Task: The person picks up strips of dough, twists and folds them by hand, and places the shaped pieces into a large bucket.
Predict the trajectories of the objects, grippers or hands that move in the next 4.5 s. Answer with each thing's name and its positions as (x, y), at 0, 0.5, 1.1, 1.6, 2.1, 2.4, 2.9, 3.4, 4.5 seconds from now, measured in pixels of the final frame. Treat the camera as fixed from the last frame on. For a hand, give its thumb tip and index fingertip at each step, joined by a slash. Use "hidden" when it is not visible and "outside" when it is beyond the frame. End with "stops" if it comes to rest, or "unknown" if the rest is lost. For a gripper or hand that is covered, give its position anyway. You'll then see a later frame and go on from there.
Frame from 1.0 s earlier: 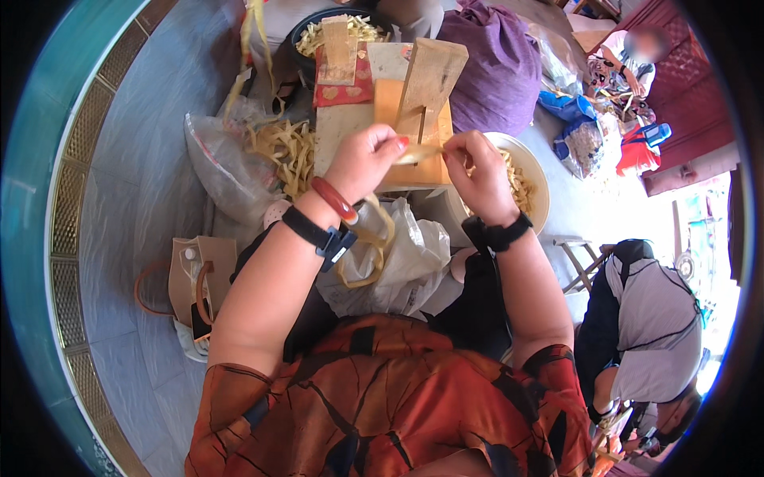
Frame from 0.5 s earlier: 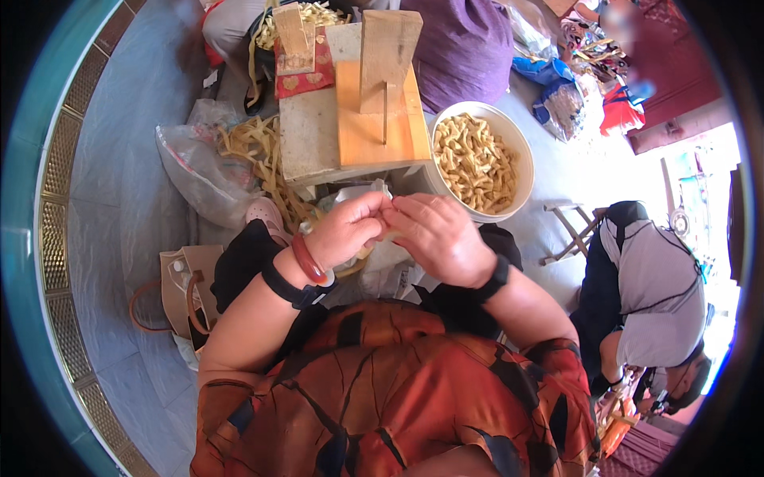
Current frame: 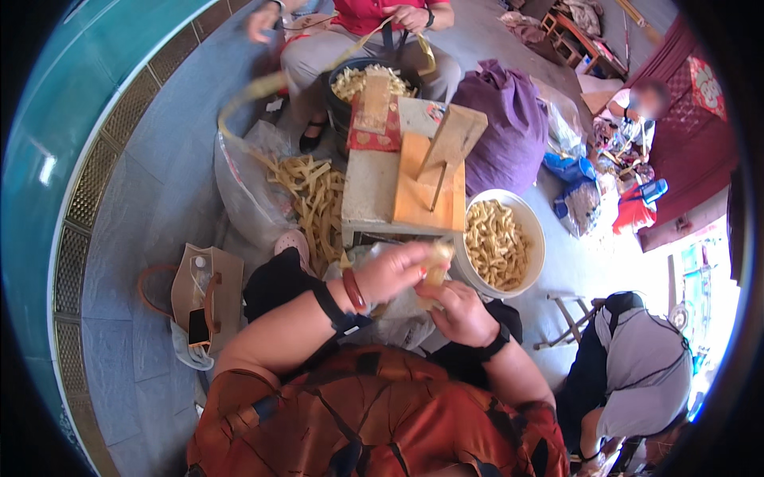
long yellow dough strip: (432, 272) (443, 283) (443, 278) (439, 278) (434, 265) (426, 275) (434, 207) (405, 284) (396, 309)
left hand: (430, 268)/(446, 260) (443, 284)/(449, 268) (441, 286)/(445, 286) (434, 274)/(436, 274) (425, 236)/(425, 240) (429, 246)/(431, 241) (425, 195)/(417, 203) (432, 257)/(430, 267) (409, 296)/(417, 296)
right hand: (433, 304)/(424, 290) (456, 273)/(452, 269) (459, 283)/(455, 267) (436, 288)/(438, 284) (455, 278)/(447, 296) (439, 286)/(446, 283) (462, 212)/(464, 207) (439, 275)/(436, 250) (416, 299)/(424, 290)

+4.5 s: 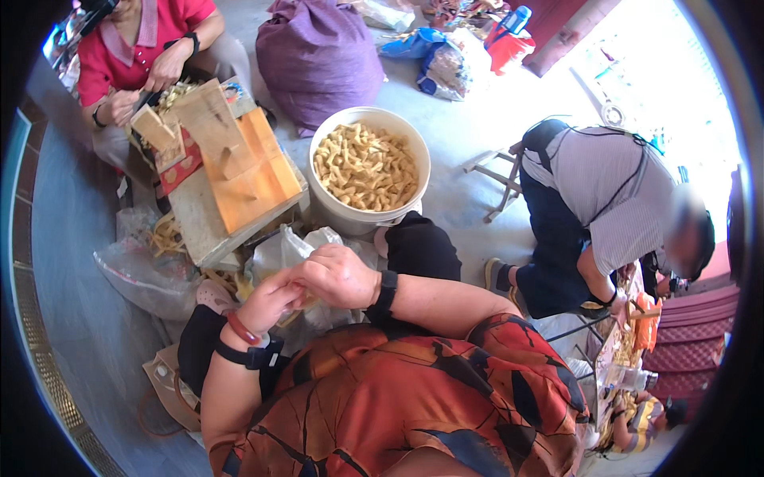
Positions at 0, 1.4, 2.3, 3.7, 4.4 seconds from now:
long yellow dough strip: (290, 310) (300, 248) (285, 277) (302, 292) (308, 280)
left hand: (294, 288)/(304, 281) (300, 256)/(300, 250) (268, 248)/(268, 241) (302, 295)/(297, 293) (304, 284)/(309, 261)
right hand: (298, 289)/(296, 277) (313, 259)/(309, 251) (299, 284)/(295, 274) (322, 287)/(310, 284) (328, 305)/(313, 301)

